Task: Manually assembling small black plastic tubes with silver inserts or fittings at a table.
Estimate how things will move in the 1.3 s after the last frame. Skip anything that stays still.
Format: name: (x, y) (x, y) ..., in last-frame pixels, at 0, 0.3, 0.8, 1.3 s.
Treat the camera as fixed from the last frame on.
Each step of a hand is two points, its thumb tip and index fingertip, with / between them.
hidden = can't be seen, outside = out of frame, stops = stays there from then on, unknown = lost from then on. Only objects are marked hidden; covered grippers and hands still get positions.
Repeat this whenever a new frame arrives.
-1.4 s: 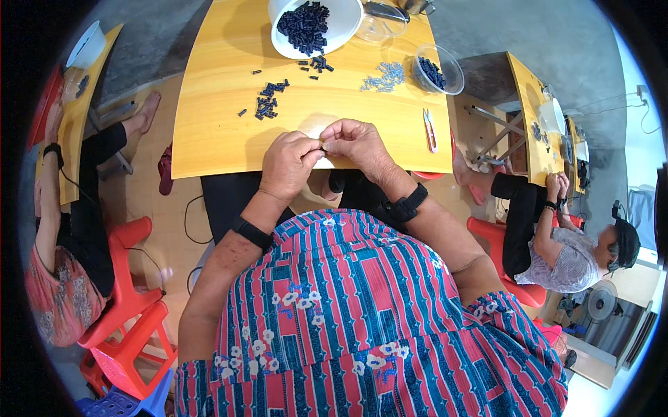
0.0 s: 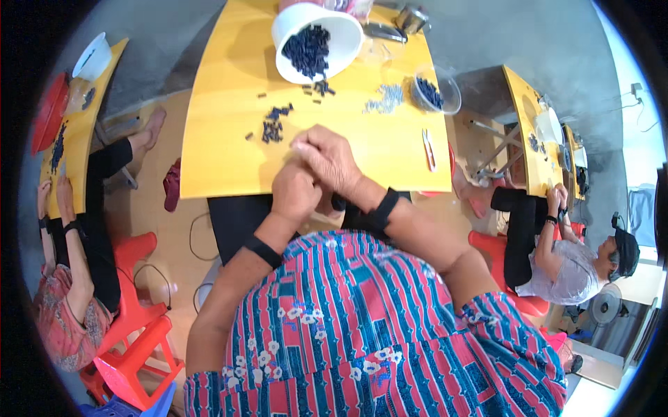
right hand: (299, 146)/(299, 145) (291, 166)/(293, 156) (283, 176)/(286, 159) (282, 178)/(285, 158)

